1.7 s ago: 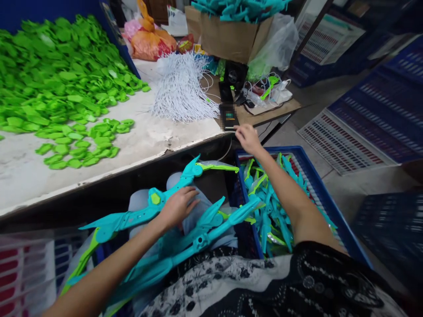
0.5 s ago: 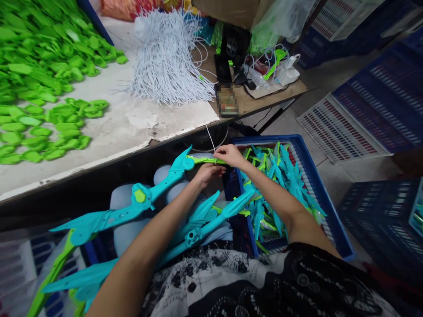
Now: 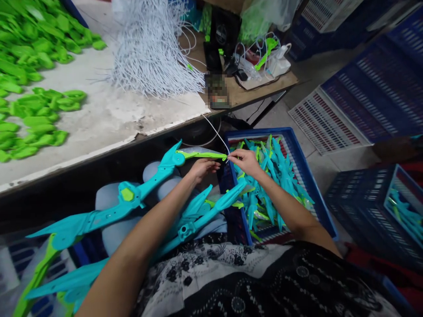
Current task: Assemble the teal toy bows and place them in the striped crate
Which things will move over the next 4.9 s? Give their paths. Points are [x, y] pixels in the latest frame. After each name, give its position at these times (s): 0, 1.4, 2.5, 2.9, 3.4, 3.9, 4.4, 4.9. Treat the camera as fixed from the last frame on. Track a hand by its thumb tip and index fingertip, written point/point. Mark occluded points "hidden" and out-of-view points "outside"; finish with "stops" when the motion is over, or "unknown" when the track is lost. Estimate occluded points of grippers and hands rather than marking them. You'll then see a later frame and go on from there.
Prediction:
teal toy bow with green tips: [128, 197] [135, 196] [112, 203] [114, 202] [114, 202] [105, 210] [109, 212] [146, 195]
white bow string: [217, 132] [161, 194] [69, 247] [64, 249] [56, 252] [49, 269] outside [142, 200]
left hand: [217, 163]/[219, 161] outside outside outside outside outside outside outside
right hand: [228, 155]/[227, 157] [222, 154]/[221, 143] [131, 200]/[112, 194] [133, 198]/[114, 193] [99, 208]/[80, 201] outside outside outside

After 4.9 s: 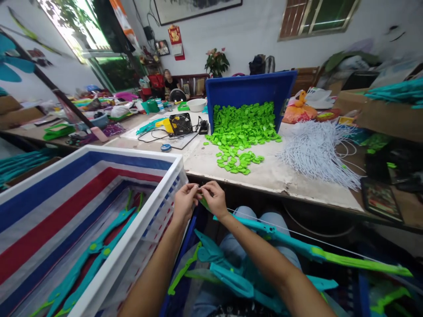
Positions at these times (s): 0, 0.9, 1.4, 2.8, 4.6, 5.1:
teal toy bow with green tips: [268, 231] [268, 230] [265, 231] [93, 183] hidden hidden
teal toy bow with green tips: [248, 291] [248, 291] [248, 291] [248, 291] [248, 291] [276, 301]
white bow string: [304, 235] [293, 229] [294, 235] [82, 144] hidden hidden
left hand: [200, 186]/[198, 187] [204, 188]/[202, 187] [207, 190]/[209, 190] [72, 202]/[58, 181] [201, 218]/[202, 211] [263, 316]/[258, 297]
right hand: [202, 188]/[199, 190] [205, 186]/[202, 188] [208, 183]/[209, 186] [125, 211]/[123, 192] [269, 277]/[266, 262] [267, 285]/[260, 273]

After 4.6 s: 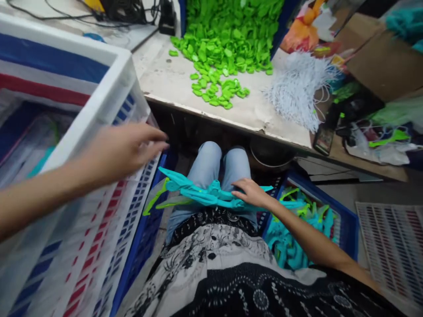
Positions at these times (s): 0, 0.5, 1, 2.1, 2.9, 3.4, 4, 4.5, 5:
teal toy bow with green tips: [213, 191] [217, 189] [218, 166] [228, 160] [233, 157] [233, 157] [229, 161] stops
small green plastic cap: hidden hidden hidden [246, 115] [232, 161] [232, 162] hidden hidden hidden
left hand: [173, 151]/[174, 144] [224, 214]/[221, 205] [227, 203]/[215, 202] [241, 184]/[241, 179] [237, 153]/[231, 157] [236, 160]/[228, 158] [229, 171]/[237, 159] stops
right hand: [233, 194]/[231, 185] [230, 198]/[225, 192] [231, 168]/[226, 167] [243, 117]/[242, 113] [233, 167]/[228, 163] [231, 164]/[236, 150] [228, 111]/[231, 100] [245, 109]/[242, 106] [251, 109]/[249, 105]

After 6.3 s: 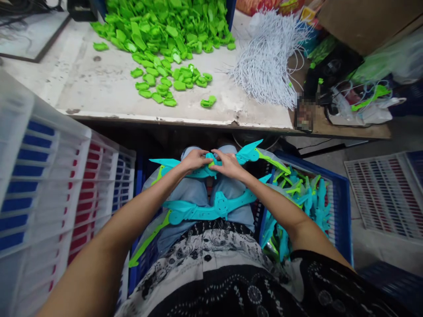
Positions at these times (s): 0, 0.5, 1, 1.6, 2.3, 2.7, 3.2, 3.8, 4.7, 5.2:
teal toy bow with green tips: [221, 206] [221, 206] [220, 206] [218, 199] [220, 203] [223, 205] [218, 209] [217, 207] [214, 207] [213, 200]
small green plastic cap: [211, 100] [211, 101] [227, 106] [234, 118] [222, 202] [243, 189] [218, 210] [218, 210] [216, 206] [214, 199]
small green plastic cap: [206, 104] [206, 104] [206, 104] [206, 104] [206, 104] [206, 104] [206, 104] [206, 104] [205, 99] [220, 91]
left hand: [214, 160]/[214, 156] [212, 168]/[211, 160] [221, 222]/[217, 188] [220, 191]/[215, 199] [222, 199]/[218, 200] [221, 217]/[224, 201] [222, 202]/[223, 201] [224, 207]/[222, 204] [213, 216]/[217, 200] [212, 206]/[219, 191]
right hand: [210, 167]/[211, 151] [210, 105]/[207, 96] [218, 106]/[224, 101] [229, 121]/[227, 116] [223, 208]/[219, 200] [242, 197]/[241, 187] [220, 219]/[216, 211] [218, 213]/[219, 205] [207, 102]/[207, 99] [221, 88]/[220, 95]

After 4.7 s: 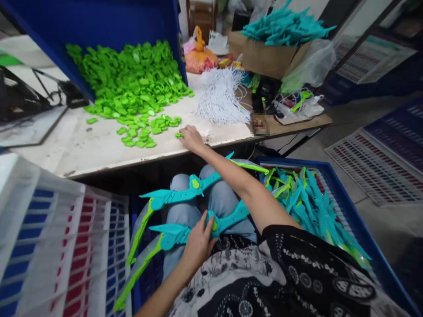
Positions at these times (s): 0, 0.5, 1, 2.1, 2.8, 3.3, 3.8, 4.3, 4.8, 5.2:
teal toy bow with green tips: [213, 226] [213, 220] [218, 221] [214, 222] [215, 220] [219, 221] [210, 211] stops
small green plastic cap: [214, 225] [213, 219] hidden hidden hidden hidden [209, 210] [207, 207] stops
small green plastic cap: [178, 135] [189, 126] hidden [214, 224] [217, 227] hidden hidden hidden hidden hidden
left hand: [214, 236]/[214, 217] [211, 227]/[214, 209] [219, 220]/[216, 223] [215, 213]/[214, 218] [218, 221]/[210, 220] [220, 229]/[217, 215] [207, 215]/[204, 198] [204, 186]/[197, 176] [203, 186]/[196, 176] [208, 187]/[201, 174]
right hand: [181, 136]/[181, 134] [190, 124]/[190, 129] [202, 140]/[205, 144] [220, 228]/[212, 223] [215, 229]/[214, 208] [221, 228]/[216, 213] [222, 203]/[215, 197] [225, 119]/[225, 118] [229, 131]/[232, 133] [282, 198]/[283, 199]

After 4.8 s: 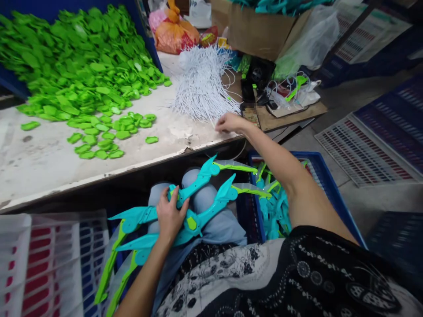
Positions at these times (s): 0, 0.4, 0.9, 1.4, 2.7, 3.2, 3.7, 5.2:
teal toy bow with green tips: [192, 225] [192, 225] [192, 225] [191, 228] [195, 227] [196, 232] [194, 238] [198, 247]
white bow string: hidden [240, 157] [237, 153] [236, 153] [234, 157] [214, 250] [220, 252] [232, 243]
white bow string: hidden [236, 152] [233, 148] [233, 149] [236, 151] [234, 154] [240, 168] [252, 172]
small green plastic cap: [192, 224] [192, 224] [192, 224] [191, 224] [195, 225] [195, 229] [194, 236] [198, 246]
left hand: [186, 198]/[178, 186] [192, 201]/[182, 186] [256, 211]/[254, 212] [258, 204]/[260, 204] [268, 206]/[267, 208] unknown
right hand: [214, 131]/[217, 133] [275, 209]/[275, 208] [277, 203]/[274, 202] [274, 203]/[271, 204] [274, 200]/[273, 201] [278, 212]/[277, 213] [279, 214]/[281, 214] [254, 180]/[253, 181]

